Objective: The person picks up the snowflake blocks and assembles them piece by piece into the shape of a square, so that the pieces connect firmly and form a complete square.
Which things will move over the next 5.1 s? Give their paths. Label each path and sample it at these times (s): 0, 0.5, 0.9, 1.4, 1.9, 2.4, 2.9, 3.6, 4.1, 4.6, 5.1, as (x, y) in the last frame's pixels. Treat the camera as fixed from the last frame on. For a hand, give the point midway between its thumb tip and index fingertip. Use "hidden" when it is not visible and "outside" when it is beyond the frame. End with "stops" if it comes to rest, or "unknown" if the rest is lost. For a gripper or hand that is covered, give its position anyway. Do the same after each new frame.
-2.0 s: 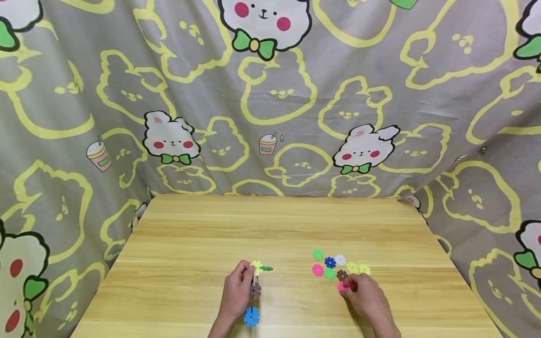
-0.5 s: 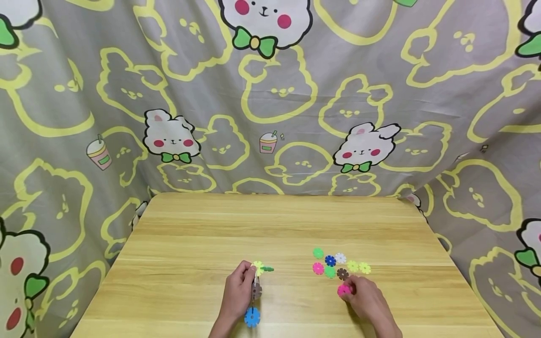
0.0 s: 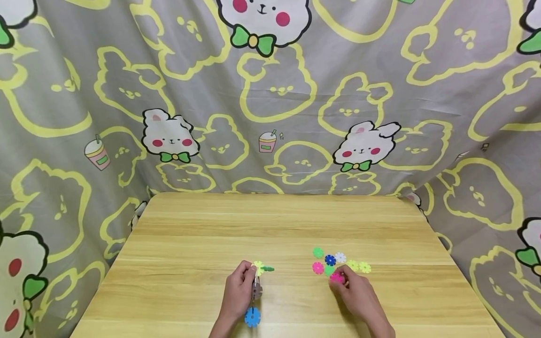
pink snowflake block: (337, 279) (320, 269) (300, 269) (283, 270) (282, 272) (282, 274) (281, 272) (276, 272) stops
left hand: (256, 272) (257, 272) (256, 273) (258, 273) (260, 274) (263, 275) (265, 271) (275, 272) stops
right hand: (334, 282) (317, 270) (299, 269) (282, 270) (280, 271) (281, 272) (280, 270) (277, 271) (303, 267) (341, 272) (353, 278)

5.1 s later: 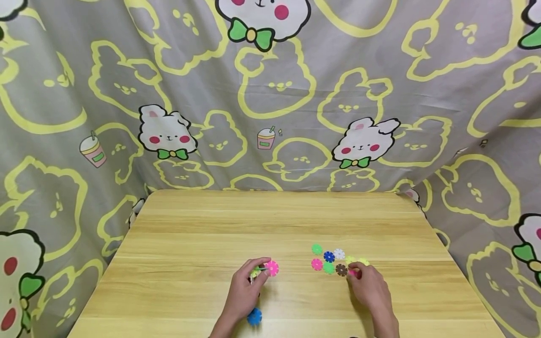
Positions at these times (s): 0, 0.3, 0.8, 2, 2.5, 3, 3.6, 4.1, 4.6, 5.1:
pink snowflake block: (353, 273) (351, 274) (354, 277) (320, 260) (299, 267) (287, 271) (286, 273) (287, 275) (285, 274) (282, 271)
right hand: (351, 274) (350, 276) (354, 280) (317, 264) (296, 271) (285, 276) (284, 280) (284, 281) (285, 278) (315, 266)

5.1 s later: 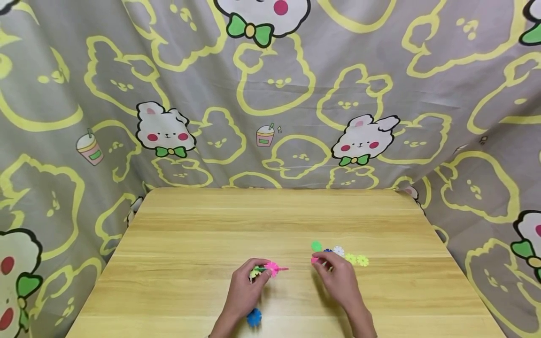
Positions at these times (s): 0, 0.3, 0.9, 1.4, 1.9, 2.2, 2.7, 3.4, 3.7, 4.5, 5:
multicolored snowflake block chain: (254, 278) (253, 277) (253, 277) (253, 277) (254, 277) (254, 277) (255, 279) (255, 279) (256, 279) (275, 294) (269, 309)
pink snowflake block: (271, 269) (270, 268) (271, 269) (271, 268) (271, 269) (272, 269) (272, 269) (273, 271) (274, 271) (281, 276) (274, 291)
pink snowflake block: (282, 269) (281, 268) (282, 269) (282, 268) (282, 269) (283, 269) (283, 269) (283, 271) (283, 271) (287, 267) (276, 280)
brown snowflake block: (340, 267) (340, 267) (340, 268) (341, 270) (334, 263) (319, 259) (300, 267) (293, 270) (291, 270) (294, 260) (279, 270)
right hand: (315, 263) (339, 264) (341, 271) (342, 274) (333, 265) (317, 262) (299, 266) (291, 270) (291, 269) (295, 258) (277, 264)

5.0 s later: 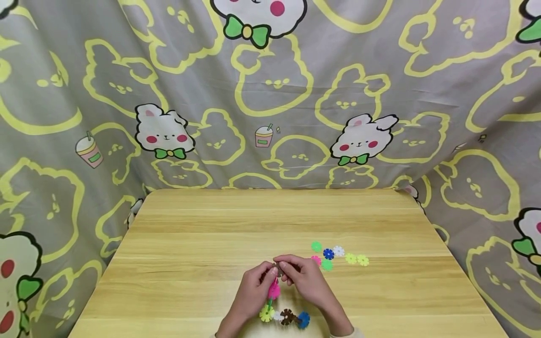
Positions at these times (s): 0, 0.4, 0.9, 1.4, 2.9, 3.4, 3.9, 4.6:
pink snowflake block: (274, 291) (267, 289) (263, 285) (262, 284) (264, 284) (265, 286) stops
pink snowflake block: (276, 281) (268, 277) (263, 274) (261, 273) (263, 274) (265, 275) (267, 277) (269, 278)
brown snowflake block: (278, 269) (271, 265) (264, 262) (264, 261) (266, 262) (267, 263) (268, 264) (271, 265)
green snowflake block: (327, 265) (327, 265) (327, 265) (327, 265) (297, 260) (283, 265) (282, 266) (280, 268)
left hand: (279, 273) (271, 270) (264, 267) (263, 266) (265, 266) (267, 268) stops
right hand: (277, 264) (283, 262) (319, 256) (327, 261) (297, 264) (282, 270) stops

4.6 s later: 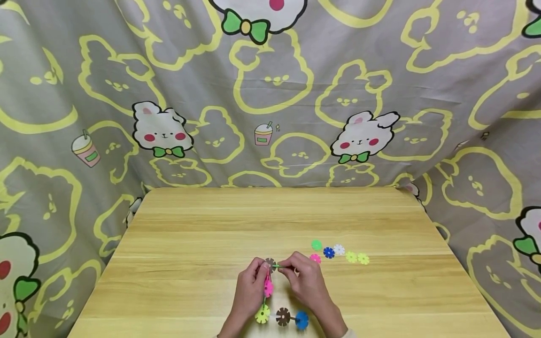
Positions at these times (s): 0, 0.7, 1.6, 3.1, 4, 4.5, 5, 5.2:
pink snowflake block: (315, 258) hidden (314, 259) (313, 255) (287, 260) (285, 262) stops
right hand: (278, 271) (286, 262) (317, 257) (311, 257) (286, 260) (283, 263) (281, 260) (282, 259)

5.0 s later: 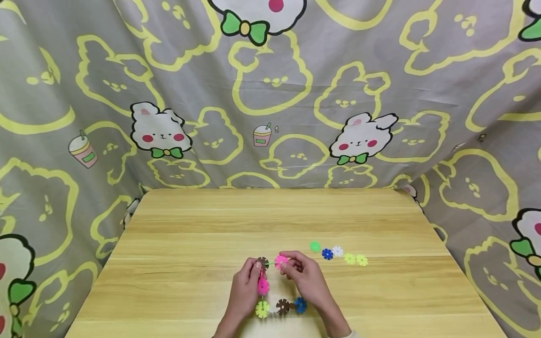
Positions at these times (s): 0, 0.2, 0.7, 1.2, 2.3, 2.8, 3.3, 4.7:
multicolored snowflake block chain: (263, 305) (263, 304) (260, 310) (257, 311) (257, 312) (258, 313) stops
green snowflake block: (271, 264) (269, 264) (264, 268) (260, 266) (259, 267) (260, 268) stops
dark blue snowflake block: (326, 253) (326, 253) (326, 253) (326, 253) (326, 259) (325, 261) (296, 258) (285, 269)
left hand: (263, 267) (265, 263) (274, 266) (270, 267) (269, 268) (271, 269) stops
right hand: (280, 262) (280, 261) (278, 265) (298, 257) (328, 261) (323, 262) (295, 262) (283, 274)

